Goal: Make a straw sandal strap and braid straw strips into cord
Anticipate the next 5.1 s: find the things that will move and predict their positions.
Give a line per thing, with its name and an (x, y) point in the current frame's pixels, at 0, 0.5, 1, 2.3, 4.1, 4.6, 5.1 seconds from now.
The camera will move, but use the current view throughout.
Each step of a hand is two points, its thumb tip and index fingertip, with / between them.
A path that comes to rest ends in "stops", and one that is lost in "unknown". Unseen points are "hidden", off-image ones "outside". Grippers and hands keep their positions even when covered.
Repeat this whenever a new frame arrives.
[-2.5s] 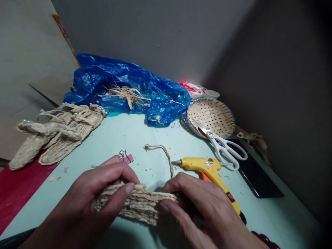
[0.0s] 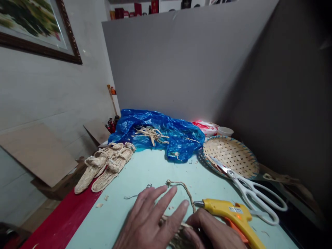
woven straw sandal sole: (179, 234) (178, 197) (179, 217) (171, 208) (172, 230) (167, 215) (156, 212)

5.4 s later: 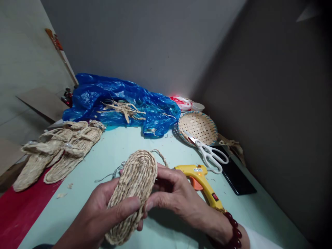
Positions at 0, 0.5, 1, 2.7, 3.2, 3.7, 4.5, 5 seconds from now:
woven straw sandal sole: (133, 195) (130, 186) (130, 186) (130, 179) (130, 184) (134, 186) (127, 184) (130, 181)
left hand: (146, 195)/(143, 197) (144, 190)/(139, 190) (139, 181)/(137, 174) unknown
right hand: (143, 210)/(137, 189) (140, 195)/(146, 197) (145, 189)/(144, 194) (146, 183)/(144, 180) (144, 187)/(142, 194) (145, 191)/(151, 204) (164, 166)/(163, 175) (160, 173)/(168, 195)

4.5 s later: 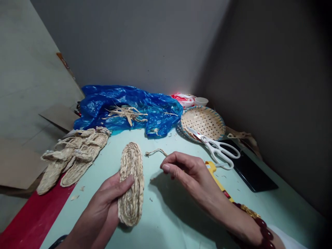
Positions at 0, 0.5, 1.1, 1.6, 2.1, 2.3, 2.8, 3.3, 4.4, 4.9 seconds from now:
woven straw sandal sole: (131, 184) (134, 180) (132, 178) (138, 183) (140, 184) (133, 180) (84, 153) (91, 157) hidden hidden
short braided straw cord: (160, 151) (160, 151) (160, 151) (160, 151) (160, 151) (160, 151) (160, 151) (162, 152) (181, 140) (192, 164)
left hand: (136, 173)/(139, 163) (138, 170)/(139, 158) (138, 174)/(138, 160) (146, 183)/(145, 174) (145, 177)/(147, 164) (137, 172)/(139, 157) (83, 149)/(87, 135) (93, 152)/(95, 139) unknown
right hand: (165, 164)/(166, 173) (161, 171)/(171, 193) (153, 178)/(152, 184) (153, 190)/(159, 204) (150, 188)/(156, 202) (160, 168)/(175, 183) (181, 149)/(173, 154) (164, 147)/(168, 152) (179, 131)/(183, 138) (178, 147)/(185, 155)

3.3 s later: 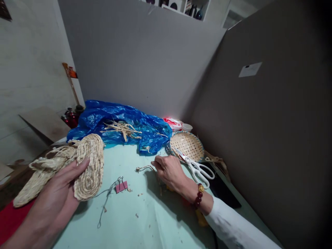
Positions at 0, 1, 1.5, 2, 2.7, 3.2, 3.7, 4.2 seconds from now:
woven straw sandal sole: (89, 167) hidden hidden (126, 196) (145, 205) (142, 206) (134, 203) (136, 208)
short braided straw cord: (151, 168) (169, 158) (177, 179) (153, 201) (147, 189) (144, 196) (139, 203) (144, 196)
right hand: (154, 164)/(157, 169) (168, 151)/(170, 157) (167, 164)/(171, 171) (170, 190)/(157, 189) (157, 200)/(151, 198) (159, 197)/(152, 203) (156, 213)/(154, 211) (159, 207)/(159, 205)

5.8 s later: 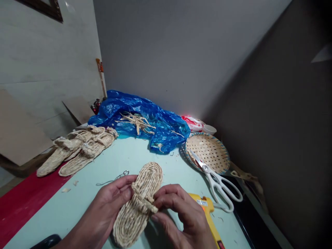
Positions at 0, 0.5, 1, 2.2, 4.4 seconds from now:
woven straw sandal sole: (138, 204) (138, 204) (138, 204) (144, 201) (146, 203)
short braided straw cord: (143, 201) (143, 202) (142, 203) (151, 194) (146, 200)
left hand: (141, 182)/(142, 177) (139, 188)/(139, 179) (137, 188)/(139, 181) (137, 186)/(139, 181) unknown
right hand: (155, 215)/(153, 212) (155, 210)/(156, 212) (150, 211)/(154, 215) (157, 207)/(160, 206) (158, 210)/(157, 209)

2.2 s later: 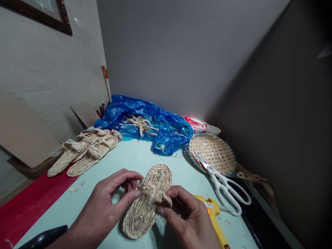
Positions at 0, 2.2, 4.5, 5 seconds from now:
yellow hot glue gun: (211, 212) (211, 212) (205, 203) (218, 213)
short braided straw cord: (155, 194) (149, 200) hidden hidden
right hand: (160, 207)/(163, 206) (162, 210)/(161, 209) (210, 220)/(206, 214) (226, 235)/(221, 214)

